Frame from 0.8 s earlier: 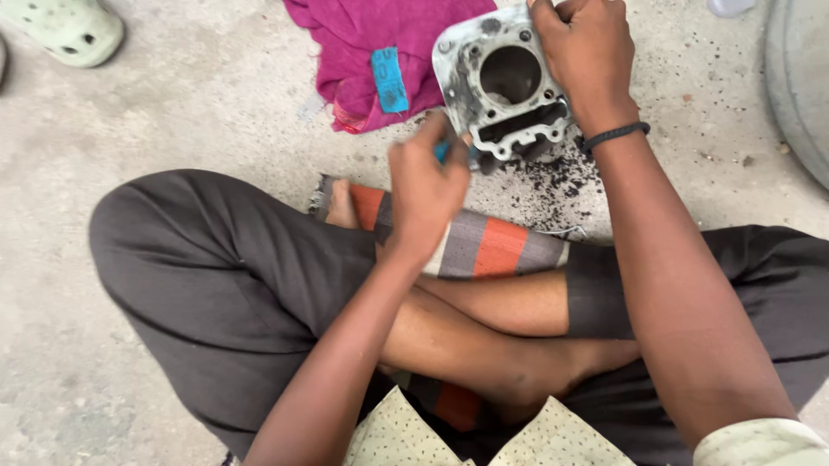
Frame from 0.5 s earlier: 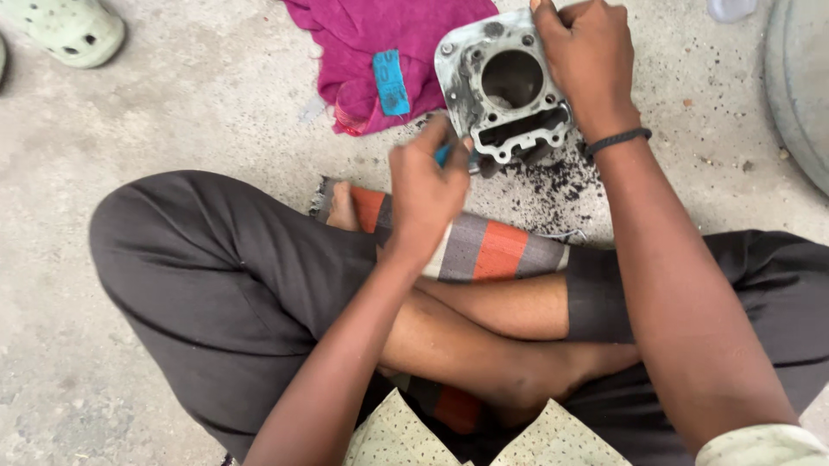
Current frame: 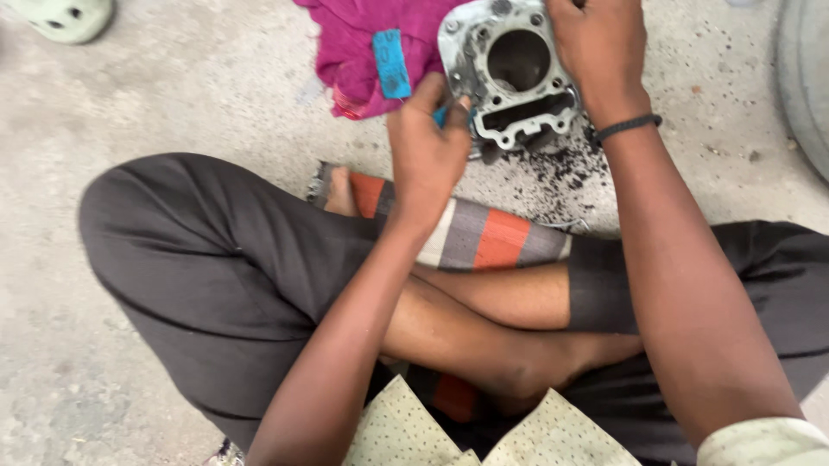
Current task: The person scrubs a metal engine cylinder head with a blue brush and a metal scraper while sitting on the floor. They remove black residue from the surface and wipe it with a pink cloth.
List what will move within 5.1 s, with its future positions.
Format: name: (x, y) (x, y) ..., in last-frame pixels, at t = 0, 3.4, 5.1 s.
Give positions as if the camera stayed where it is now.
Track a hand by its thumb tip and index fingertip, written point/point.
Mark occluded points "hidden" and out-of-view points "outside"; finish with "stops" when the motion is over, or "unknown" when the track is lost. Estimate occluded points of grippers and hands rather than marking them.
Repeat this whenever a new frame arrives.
blue scrubbing pad: (440, 115) (433, 105) (445, 90)
right hand: outside/(568, 6) outside outside

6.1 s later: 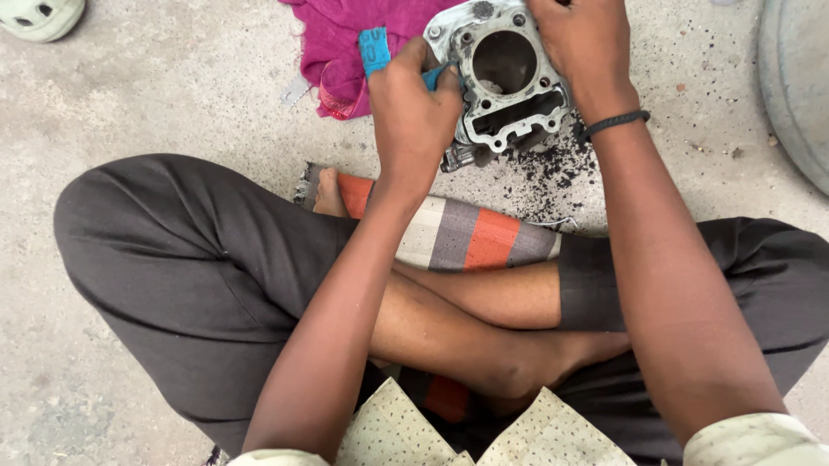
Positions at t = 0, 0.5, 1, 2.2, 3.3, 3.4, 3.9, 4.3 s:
blue scrubbing pad: (435, 76) (439, 73) (444, 79) (438, 70) (430, 66) (428, 67) (449, 96) (442, 96)
left hand: (449, 67)/(435, 68) (453, 65)/(439, 69) (460, 78)/(445, 84) (454, 61)/(442, 61) (448, 75)/(444, 70) (450, 62)/(444, 66) (457, 92)/(449, 85) (457, 89)/(443, 89)

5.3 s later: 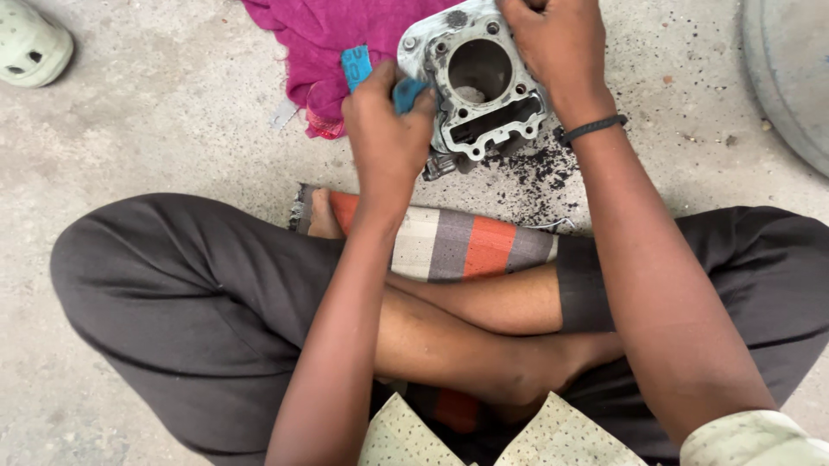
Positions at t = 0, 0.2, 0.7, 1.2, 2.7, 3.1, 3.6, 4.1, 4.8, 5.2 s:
blue scrubbing pad: (409, 93) (411, 107) (359, 75) (358, 74) (409, 100) (329, 100) (388, 237) stops
flat metal scraper blade: (284, 114) (284, 114) (284, 114) (284, 114) (284, 114) (284, 114) (289, 129) (292, 140) (313, 60) (363, 82)
left hand: (427, 94)/(407, 92) (431, 107)/(411, 110) (379, 76)/(371, 74) (385, 94)/(364, 64) (414, 93)/(398, 91) (350, 96)/(332, 100) (325, 101)/(289, 71) (301, 103)/(292, 107) (298, 83)/(298, 61) (355, 108)/(349, 104)
right hand: outside/(523, 9) outside/(526, 1) outside/(526, 13) outside/(524, 20) outside/(512, 38) outside/(515, 42) outside/(516, 32) outside/(521, 38) outside/(524, 33) outside/(520, 29)

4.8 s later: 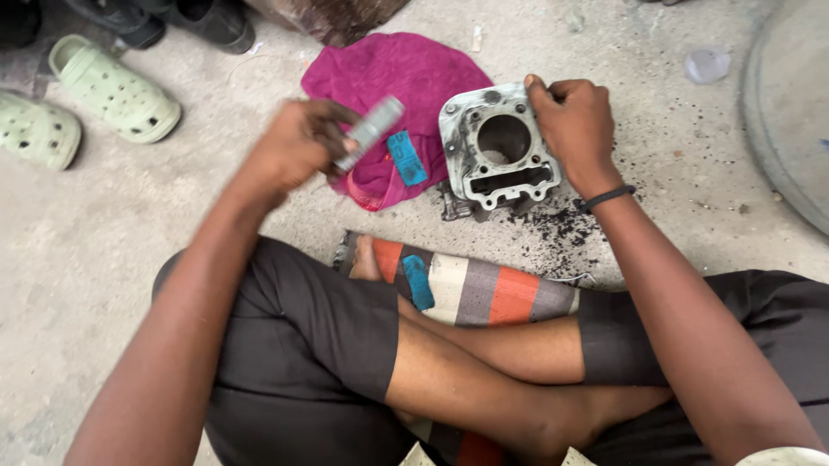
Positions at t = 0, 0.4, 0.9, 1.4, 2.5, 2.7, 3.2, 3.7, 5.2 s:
flat metal scraper blade: (369, 132) (407, 151) (403, 145) (419, 145) (437, 167) (424, 140) (423, 143) (427, 145) (435, 162)
left hand: (353, 149)/(354, 132) (396, 170)/(391, 167) (398, 167)/(408, 145) (415, 143)/(410, 148) (417, 171)/(422, 160) (420, 144)/(418, 140) (416, 145)/(416, 140) (415, 150)/(415, 150) (434, 157)/(427, 178)

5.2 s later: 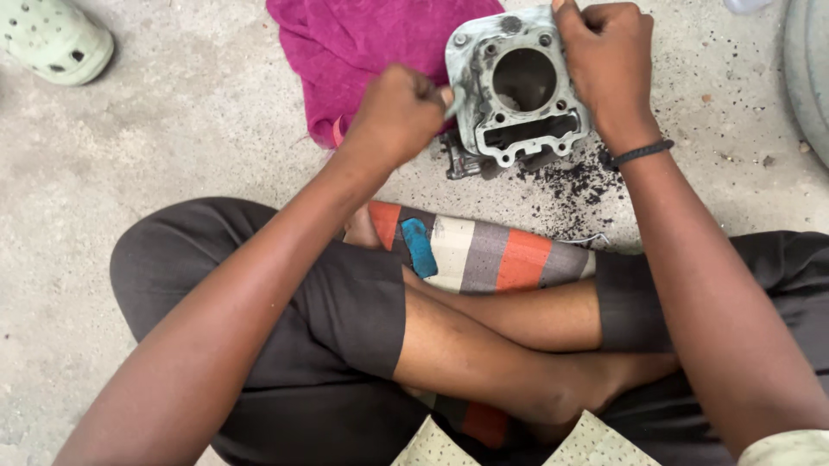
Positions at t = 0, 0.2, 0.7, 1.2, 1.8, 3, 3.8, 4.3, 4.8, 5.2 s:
flat metal scraper blade: (452, 105) (447, 116) (448, 111) (440, 26) hidden (443, 116) (461, 91) (474, 107) (468, 104) (467, 105)
left hand: (446, 99)/(437, 124) (455, 101)/(440, 133) (450, 95)/(431, 104) (434, 14)/(433, 30) (436, 91)/(438, 90) (455, 98)/(437, 125) (447, 83)/(434, 85) (451, 120)/(448, 105) (445, 113)/(443, 110) (459, 115)/(445, 115)

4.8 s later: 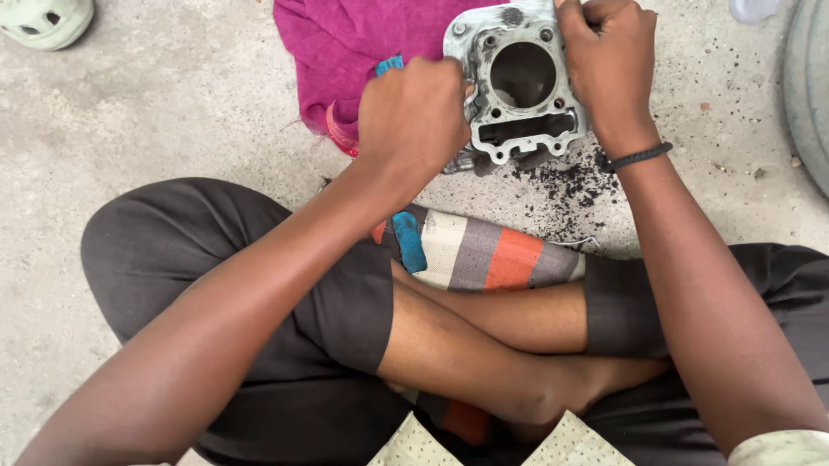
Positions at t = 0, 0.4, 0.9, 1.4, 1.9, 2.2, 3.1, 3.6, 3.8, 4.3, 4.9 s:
metal engine cylinder head: (517, 87) (514, 85) (517, 82) (512, 81) (512, 85) (515, 79) (516, 81) (514, 81) (504, 81) (502, 77) (498, 77)
flat metal scraper blade: (469, 91) (467, 91) (457, 97) (447, 103) (461, 108) (480, 76) hidden hidden hidden hidden (347, 50)
left hand: (444, 98)/(443, 95) (459, 101)/(444, 100) (452, 101)/(449, 93) (448, 87)/(425, 94) (455, 104)/(443, 109) (461, 56)/(452, 66) (455, 86)/(458, 86) (445, 107)/(448, 94) (439, 83)/(441, 73) (439, 80)/(442, 70) (340, 48)/(336, 23)
right hand: outside/(571, 44) (567, 0)/(569, 31) outside/(568, 38) outside/(575, 42) outside/(571, 43) outside/(573, 48) outside/(541, 16) outside/(542, 8) outside/(530, 12) outside/(530, 15) outside/(532, 5)

